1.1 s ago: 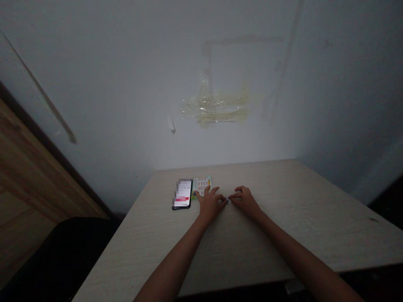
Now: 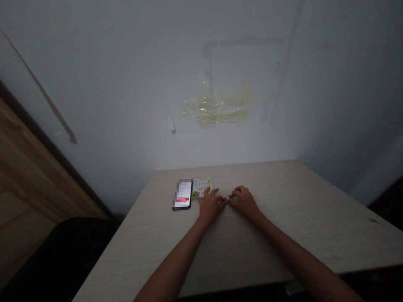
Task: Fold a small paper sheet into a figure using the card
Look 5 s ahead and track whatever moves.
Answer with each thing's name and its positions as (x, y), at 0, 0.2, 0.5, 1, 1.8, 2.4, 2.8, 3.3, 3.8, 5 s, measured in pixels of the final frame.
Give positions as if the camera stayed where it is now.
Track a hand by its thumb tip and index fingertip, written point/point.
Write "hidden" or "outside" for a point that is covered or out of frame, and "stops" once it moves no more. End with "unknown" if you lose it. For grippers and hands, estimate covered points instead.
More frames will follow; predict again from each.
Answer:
left hand: (226, 202)/(225, 201) (226, 203)/(225, 200) (226, 202)/(225, 201) (226, 203)/(225, 201) (226, 203)/(225, 201) (225, 203)/(226, 199) (225, 203)/(224, 198) (224, 201)/(224, 197) (224, 201)/(223, 201) (220, 197)/(221, 193)

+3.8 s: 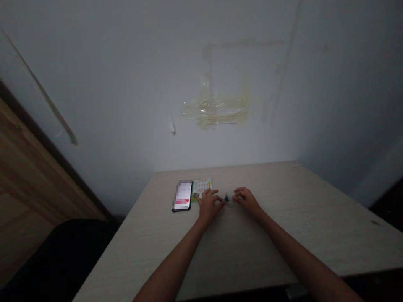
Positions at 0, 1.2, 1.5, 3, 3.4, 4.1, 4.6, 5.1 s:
left hand: (224, 202)/(223, 203) (220, 199)/(221, 194) (224, 203)/(225, 200) (225, 205)/(224, 203) (223, 203)/(223, 203) stops

